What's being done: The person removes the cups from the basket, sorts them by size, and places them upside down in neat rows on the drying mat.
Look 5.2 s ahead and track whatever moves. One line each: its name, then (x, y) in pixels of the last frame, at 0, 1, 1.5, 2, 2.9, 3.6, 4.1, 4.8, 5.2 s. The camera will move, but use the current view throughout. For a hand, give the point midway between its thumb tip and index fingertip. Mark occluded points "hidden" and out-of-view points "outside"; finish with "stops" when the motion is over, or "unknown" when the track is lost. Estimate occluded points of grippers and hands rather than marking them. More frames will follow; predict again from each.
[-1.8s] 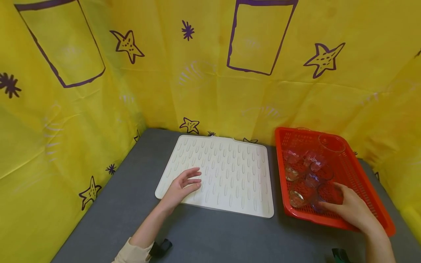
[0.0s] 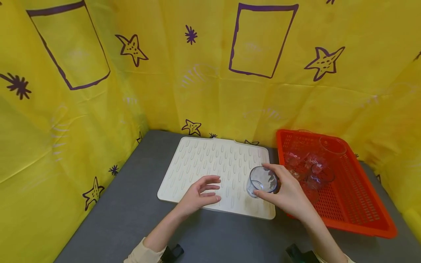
blue-tinted glass cup: (261, 182) (236, 195) (231, 193) (229, 190) (231, 196) (229, 187) (224, 179) (208, 152) (201, 148)
left hand: (218, 189) (231, 197) (229, 194) (227, 192) (224, 193) (217, 185) (206, 180) (169, 169) (170, 173)
right hand: (257, 180) (229, 195) (233, 194) (231, 195) (229, 200) (233, 188) (228, 179) (208, 150) (199, 145)

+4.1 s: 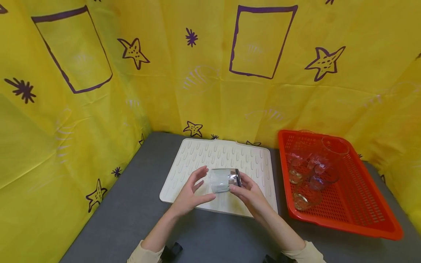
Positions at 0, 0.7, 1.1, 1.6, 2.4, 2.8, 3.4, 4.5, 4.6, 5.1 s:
blue-tinted glass cup: (226, 180) (209, 154) (202, 149) (196, 145) stops
left hand: (208, 181) (171, 170) (172, 175) stops
right hand: (229, 180) (210, 151) (201, 146) (194, 142) (201, 142) (211, 152) (267, 170) (310, 193) stops

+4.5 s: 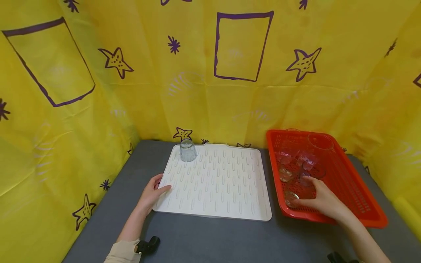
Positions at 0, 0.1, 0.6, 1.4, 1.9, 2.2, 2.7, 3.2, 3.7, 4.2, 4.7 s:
green-tinted glass cup: (297, 195) (297, 195) (297, 195) (294, 175) (253, 182) (238, 189) (231, 195) (222, 189) (224, 190) (229, 195) (224, 190)
left hand: (162, 182) (162, 182) (162, 182) (183, 176) (216, 188) (225, 193) (228, 197) (220, 192) (221, 193) (217, 192) (212, 189)
right hand: (298, 191) (297, 192) (297, 191) (292, 170) (251, 179) (236, 187) (228, 194) (230, 194) (224, 196) (227, 199) (229, 191)

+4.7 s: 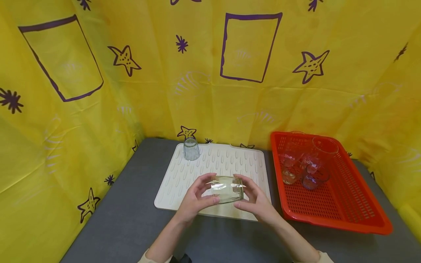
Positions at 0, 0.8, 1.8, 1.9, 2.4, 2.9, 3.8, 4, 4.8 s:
green-tinted glass cup: (227, 189) (223, 179) (212, 152) stops
left hand: (215, 188) (199, 181) (164, 180) (165, 181) (166, 182) stops
right hand: (232, 190) (227, 178) (212, 150) (211, 149) (208, 148) (208, 148) (227, 143) (240, 143) (304, 151)

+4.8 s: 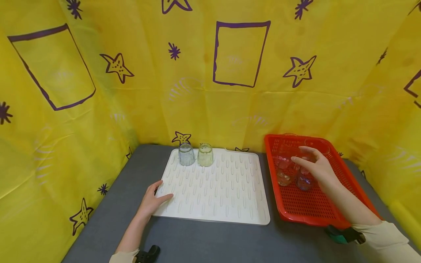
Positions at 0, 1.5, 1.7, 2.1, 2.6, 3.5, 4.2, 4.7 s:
blue-tinted glass cup: (309, 180) (309, 179) (311, 179) (314, 174) (308, 173) (247, 180) (227, 193) (223, 194)
left hand: (163, 190) (163, 191) (164, 191) (164, 191) (164, 190) (201, 188) (221, 195) (219, 196)
right hand: (296, 152) (310, 176) (313, 175) (317, 170) (310, 167) (248, 178) (225, 193) (224, 191)

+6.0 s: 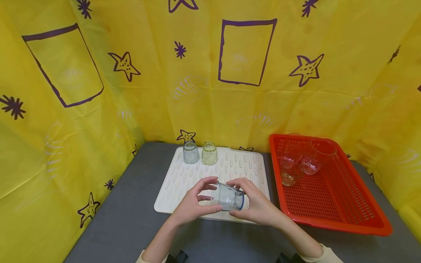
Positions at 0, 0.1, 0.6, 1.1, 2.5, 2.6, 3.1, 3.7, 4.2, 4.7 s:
blue-tinted glass cup: (229, 197) (229, 197) (226, 191) (225, 190) (230, 155) stops
left hand: (217, 193) (218, 195) (212, 189) (212, 188) (163, 188) stops
right hand: (226, 201) (226, 202) (228, 191) (228, 189) (230, 153) (229, 153) (226, 153) (228, 153) (231, 144) (243, 139)

